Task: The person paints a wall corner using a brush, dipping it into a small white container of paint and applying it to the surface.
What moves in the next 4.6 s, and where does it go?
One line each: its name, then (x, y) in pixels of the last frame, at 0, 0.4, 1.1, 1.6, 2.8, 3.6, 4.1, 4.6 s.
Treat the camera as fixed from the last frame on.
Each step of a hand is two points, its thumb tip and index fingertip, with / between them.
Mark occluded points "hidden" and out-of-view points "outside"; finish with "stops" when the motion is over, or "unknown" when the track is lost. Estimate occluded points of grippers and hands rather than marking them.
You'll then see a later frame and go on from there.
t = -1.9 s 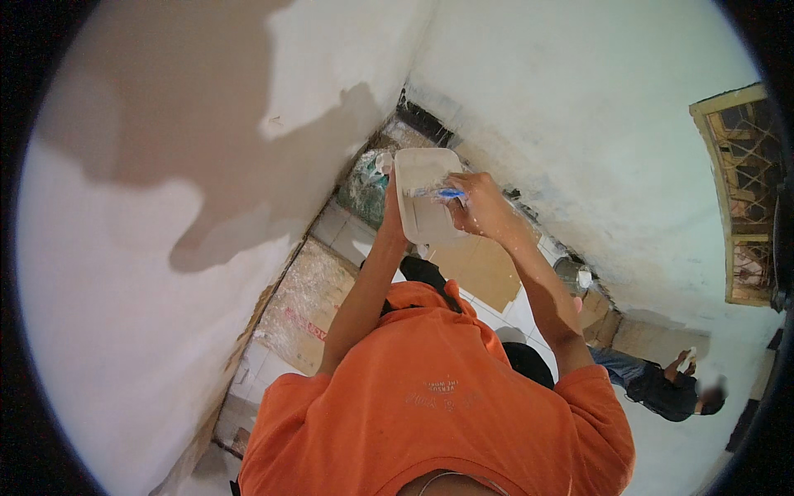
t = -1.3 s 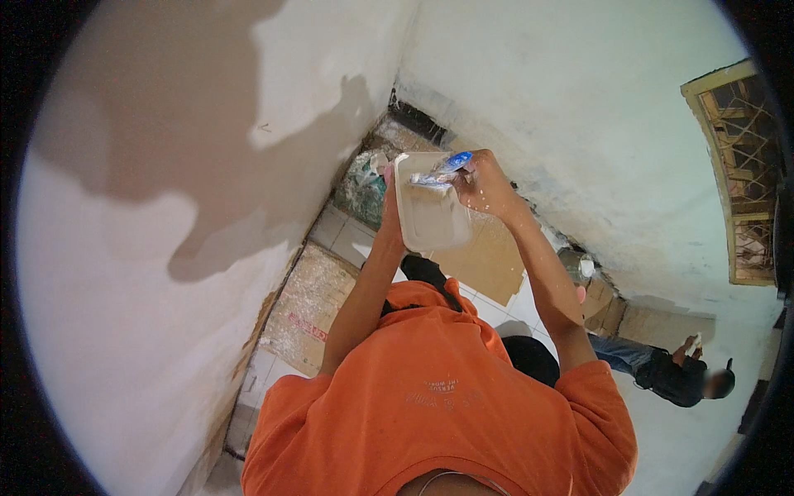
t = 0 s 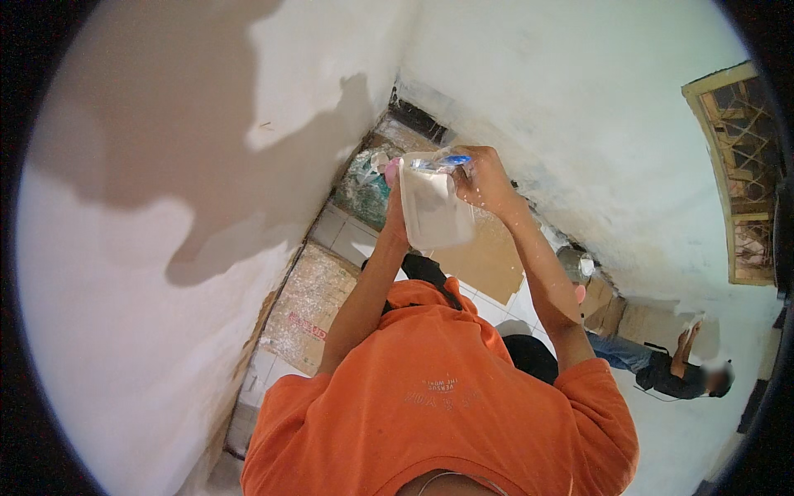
white plastic paint container: (435, 201) (425, 191) (437, 194) (413, 184) (434, 155) (477, 115) (477, 106) (487, 116)
blue-handled paintbrush: (439, 162) (429, 190) (451, 152) (438, 188) (452, 158) (500, 87) (506, 107) (506, 76)
left hand: (398, 167)/(432, 164) (389, 163)/(424, 154) (406, 157)/(438, 154) (383, 167)/(413, 153) (405, 131)/(433, 126) (446, 91)/(466, 90) (451, 84)/(474, 81) (461, 85)/(491, 91)
right hand: (461, 172)/(453, 166) (452, 201)/(441, 189) (449, 163)/(460, 162) (435, 192)/(442, 189) (465, 166)/(453, 151) (514, 100)/(503, 82) (514, 115)/(509, 105) (517, 88)/(510, 80)

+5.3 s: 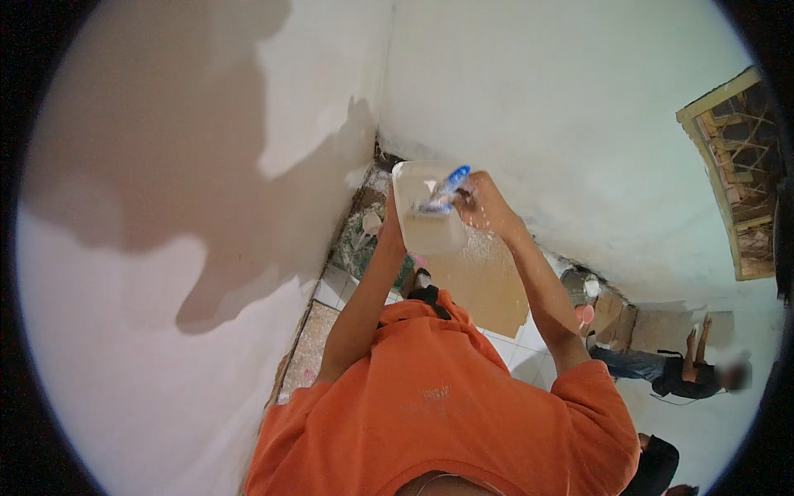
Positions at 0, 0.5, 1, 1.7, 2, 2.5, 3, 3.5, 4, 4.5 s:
white plastic paint container: (429, 208) (401, 213) (398, 214) (409, 184) (398, 160) (377, 143) (368, 208) (373, 225) (369, 233) (366, 229)
blue-handled paintbrush: (442, 193) (410, 205) (417, 208) (445, 172) (439, 152) (416, 84) (386, 113) (396, 72) (396, 100) (390, 132)
left hand: (395, 177)/(431, 173) (367, 184)/(407, 178) (367, 200)/(392, 194) (386, 171)/(407, 164) (371, 154)/(389, 142) (348, 146)/(364, 135) (348, 205)/(362, 194) (349, 217)/(363, 205) stops
right hand: (457, 204)/(448, 196) (427, 209)/(417, 199) (419, 217)/(419, 204) (452, 173)/(457, 177) (438, 153)/(440, 151) (416, 93)/(418, 94) (396, 109)/(400, 104) (410, 80)/(408, 77) (412, 104)/(406, 100) (399, 129)/(395, 130)

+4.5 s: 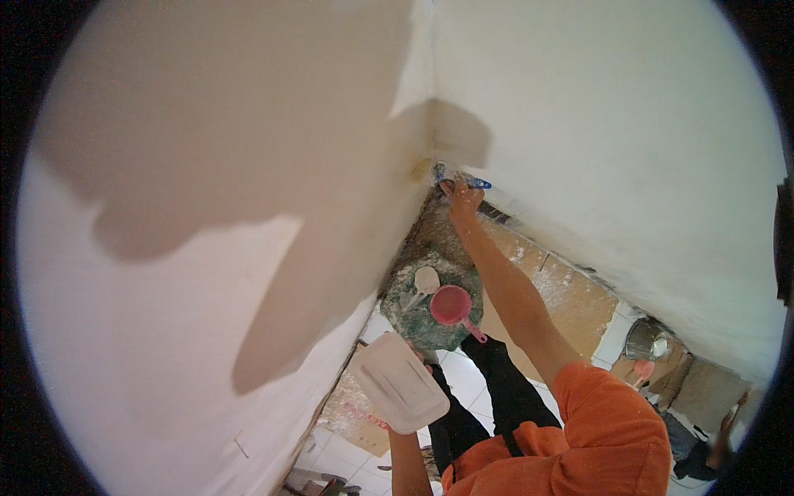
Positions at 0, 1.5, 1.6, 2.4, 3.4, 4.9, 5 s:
white plastic paint container: (399, 382) (402, 389) (403, 389) (381, 414) (372, 407) stops
blue-handled paintbrush: (450, 176) (449, 170) (451, 167) (433, 127) (430, 86) (454, 91) (473, 92)
left hand: (372, 372)/(397, 343) (417, 372)/(400, 352) (436, 369)/(404, 351) (352, 406)/(373, 378) (338, 402)/(359, 378) (342, 415)/(356, 386) (345, 405)/(360, 378)
right hand: (463, 173)/(457, 172) (467, 164)/(462, 157) (468, 163)/(462, 155) (469, 139)/(460, 123) (449, 101)/(473, 77) (465, 84)/(473, 90) (480, 83)/(490, 86)

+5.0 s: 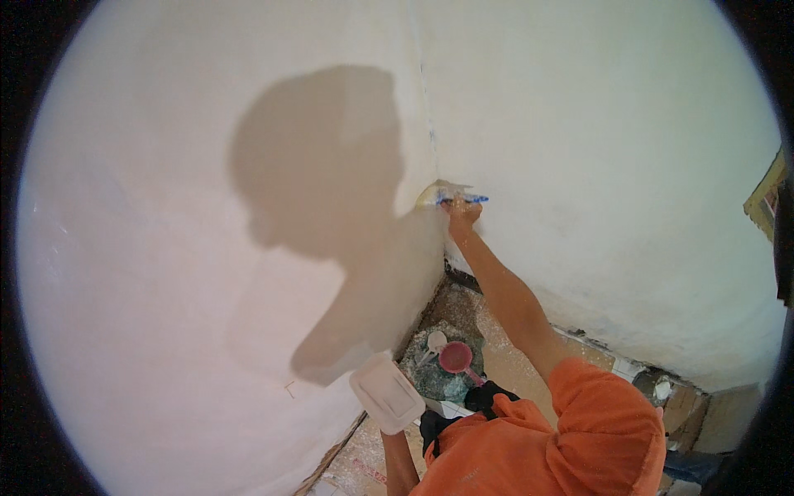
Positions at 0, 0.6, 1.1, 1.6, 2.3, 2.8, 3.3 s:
white plastic paint container: (387, 393) (397, 388) (392, 382) (396, 372) (428, 334) (447, 349) (434, 335)
blue-handled paintbrush: (453, 197) (460, 193) (434, 148) (420, 126) (405, 297) (430, 325) (434, 314)
left hand: (366, 386)/(380, 368) (374, 384)/(391, 365) (371, 378)/(388, 361) (373, 364)/(391, 348) (391, 311)/(423, 301) (407, 316)/(439, 308) (430, 324)/(447, 309)
right hand: (456, 192)/(462, 193) (461, 187)/(463, 187) (450, 153)/(455, 148) (436, 147)/(443, 122) (423, 297)/(409, 296) (429, 322)/(432, 316) (451, 317)/(450, 316)

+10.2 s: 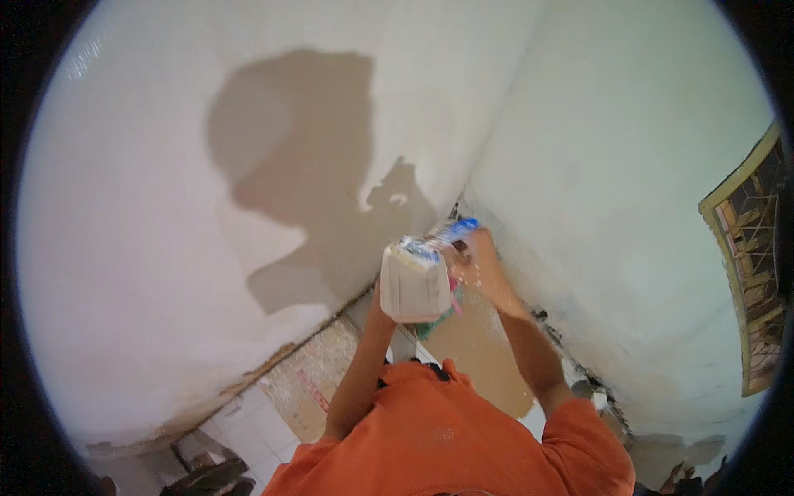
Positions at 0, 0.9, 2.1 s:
white plastic paint container: (416, 281) (381, 229) (354, 265)
blue-handled paintbrush: (435, 242) (465, 116) (451, 72)
left hand: (389, 257)/(415, 247) (363, 215)/(379, 203) (379, 266)/(383, 248)
right hand: (437, 252)/(438, 246) (474, 122)/(476, 119) (452, 86)/(463, 73)

